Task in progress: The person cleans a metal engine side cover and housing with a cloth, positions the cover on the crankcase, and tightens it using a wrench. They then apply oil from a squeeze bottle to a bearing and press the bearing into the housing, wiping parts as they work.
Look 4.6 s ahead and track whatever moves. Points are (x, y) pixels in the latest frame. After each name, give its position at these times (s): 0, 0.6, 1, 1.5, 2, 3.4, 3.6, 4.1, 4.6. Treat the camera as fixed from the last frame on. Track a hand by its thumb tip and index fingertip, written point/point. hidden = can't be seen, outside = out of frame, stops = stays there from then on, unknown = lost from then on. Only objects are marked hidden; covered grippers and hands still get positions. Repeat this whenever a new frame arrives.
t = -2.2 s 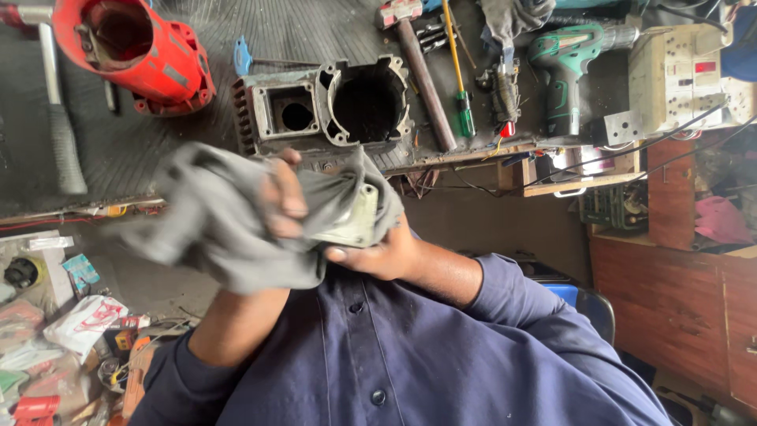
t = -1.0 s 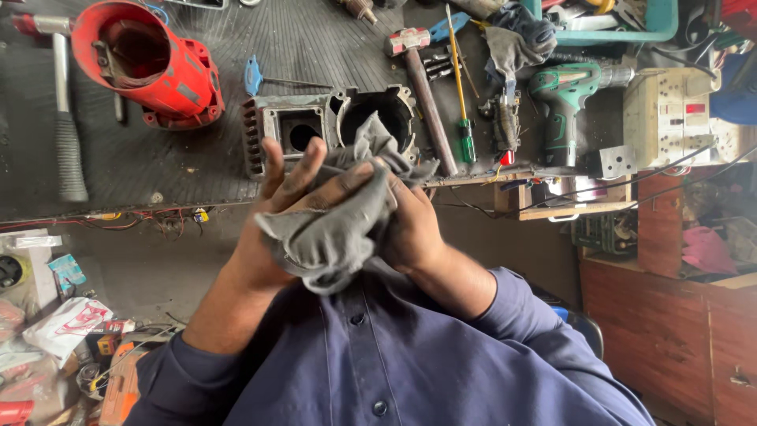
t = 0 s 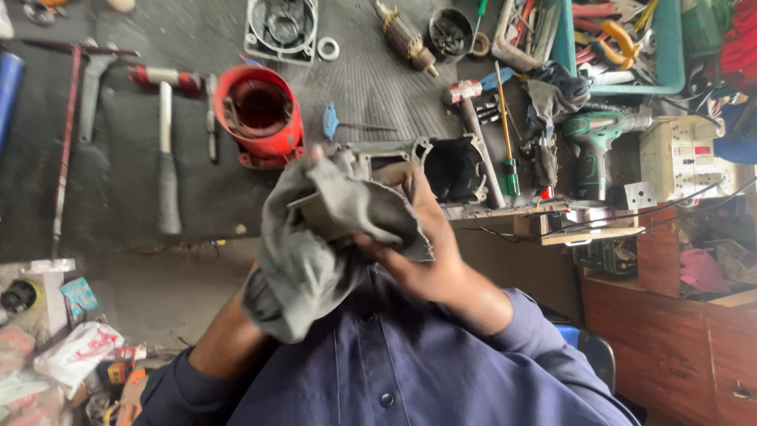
grey cloth rag: (319, 237) (298, 229) (315, 256) (285, 257) (221, 201) (37, 107) (50, 141) stops
square metal cover with plastic reservoir: (313, 211) (273, 205) (239, 231) (250, 206) (270, 220) outside outside (245, 255) (469, 192)
round metal sight-glass plug: hidden hidden hidden (245, 199) (276, 208) outside outside (245, 254) (466, 191)
left hand: (352, 218)/(330, 162) (249, 256)/(236, 207) (226, 259)/(226, 221) (190, 230)/(203, 212) (142, 207)/(150, 153) outside outside (227, 336)/(237, 164) (444, 220)/(469, 150)
right hand: (365, 235)/(369, 204) (269, 226)/(284, 164) (229, 271)/(247, 213) (215, 199)/(219, 162) (289, 235)/(265, 198) outside outside (283, 305)/(246, 209) (437, 229)/(440, 168)

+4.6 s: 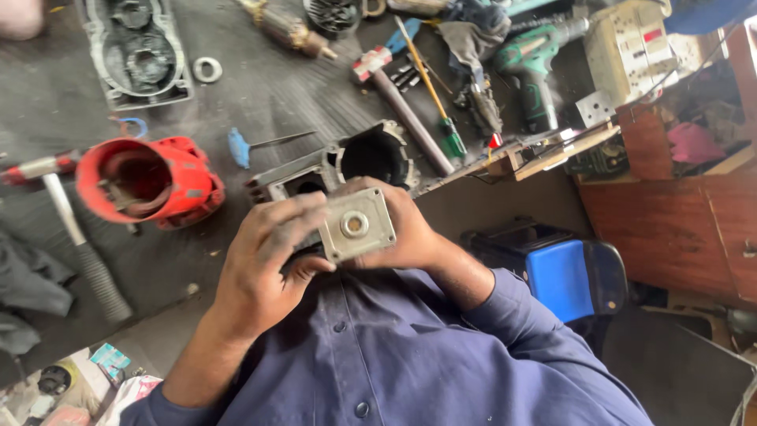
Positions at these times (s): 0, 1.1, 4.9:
square metal cover with plastic reservoir: (356, 224) (344, 188) hidden
round metal sight-glass plug: (354, 224) (396, 183) hidden
left hand: (339, 261)/(325, 204) (382, 225)/(378, 179) (321, 187)/(345, 163)
right hand: (344, 262)/(333, 201) (374, 228)/(369, 171) (451, 271)/(394, 226)

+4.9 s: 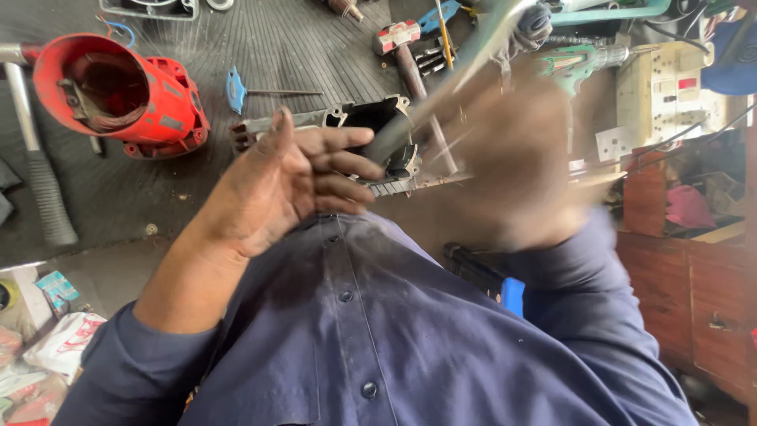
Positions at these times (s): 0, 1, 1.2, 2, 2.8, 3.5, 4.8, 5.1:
square metal cover with plastic reservoir: hidden (289, 153) (289, 155) (342, 144) stops
large silver open-ended wrench: (455, 77) (242, 196) (246, 207) (183, 304) (256, 161) (286, 212) (317, 218) (290, 196)
left hand: (299, 138)/(333, 123) (231, 201)/(234, 210) (246, 206)/(243, 224) (123, 316)/(202, 295) (235, 172)/(264, 140) (291, 213)/(281, 212) (327, 236)/(303, 253) (302, 206)/(270, 225)
right hand: (410, 242)/(349, 162) (303, 189)/(299, 87) (310, 191)/(304, 93) (314, 182)/(308, 77) (364, 157)/(359, 86) (363, 179)/(370, 109) (424, 179)/(422, 81) (406, 188)/(429, 84)

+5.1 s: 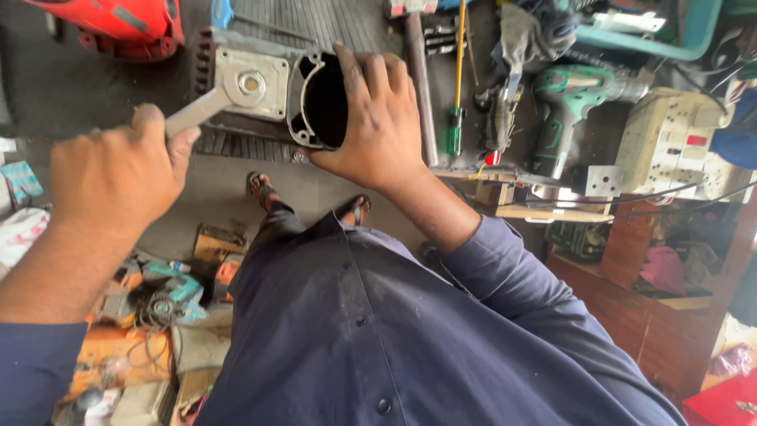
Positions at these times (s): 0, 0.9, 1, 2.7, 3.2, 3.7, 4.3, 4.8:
large silver open-ended wrench: (180, 122) (226, 163) (225, 157) (147, 27) (82, 146) (5, 29) (24, 44) (24, 44)
round metal sight-glass plug: (251, 84) (247, 80) (243, 76) (243, 89) (230, 83) stops
left hand: (191, 136)/(148, 145) (247, 244)/(232, 205) (229, 230)/(234, 198) (156, 16)/outside (94, 157)/(78, 183) (27, 117)/outside (214, 119)/(196, 54) (246, 128)/(218, 68)
right hand: (309, 150)/(342, 40) (300, 144)/(342, 38) (298, 148)/(339, 39) (288, 158)/(365, 32) (298, 166)/(389, 67) (215, 98)/(225, 60) (273, 102)/(237, 62) (268, 106)/(279, 60)

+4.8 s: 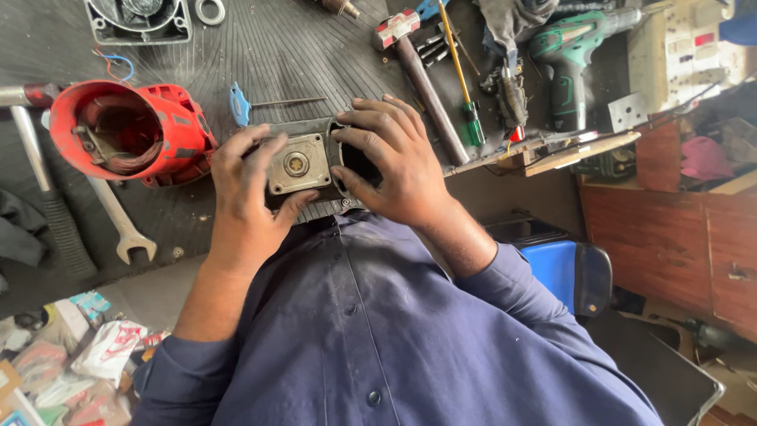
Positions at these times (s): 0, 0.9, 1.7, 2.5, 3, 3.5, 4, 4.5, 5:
left hand: (318, 193)/(281, 153) (319, 190)/(283, 155) (317, 192)/(293, 147) (313, 158)/(275, 160) (311, 169)/(283, 163) (309, 159)/(268, 164) (305, 161)/(272, 163) (309, 170)/(274, 157) (308, 162)/(272, 161)

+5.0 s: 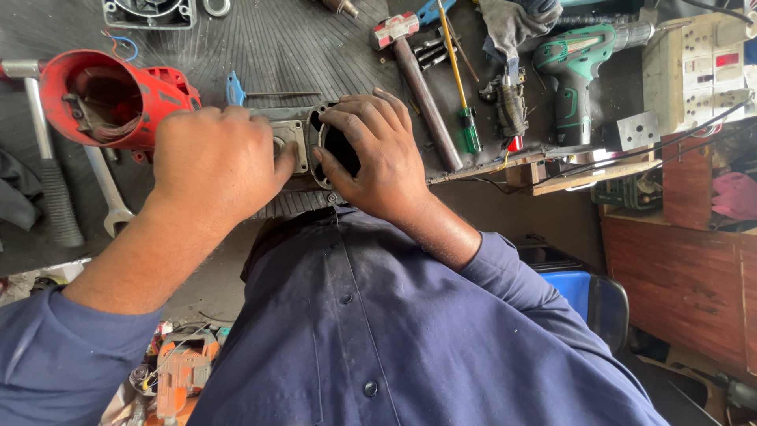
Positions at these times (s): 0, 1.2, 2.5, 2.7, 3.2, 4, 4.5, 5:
square metal cover with plastic reservoir: (290, 146) (290, 146) (290, 146) (290, 146) (290, 146) (289, 146) (276, 146) (273, 149)
round metal sight-glass plug: (278, 147) (274, 145) (285, 44) (292, 54) (278, 44) stops
left hand: (288, 150)/(249, 144) (291, 144)/(247, 141) (290, 36)/(266, 38) (297, 51)/(272, 46) (273, 112)/(257, 78) (264, 173)/(242, 83) (243, 175)/(213, 71) (247, 184)/(208, 75)
right hand: (320, 153)/(325, 112) (320, 151)/(326, 111) (321, 148)/(326, 110) (322, 147)/(327, 110) (320, 149)/(324, 110) (304, 175)/(280, 106) (297, 171)/(280, 98) (290, 179)/(279, 109)

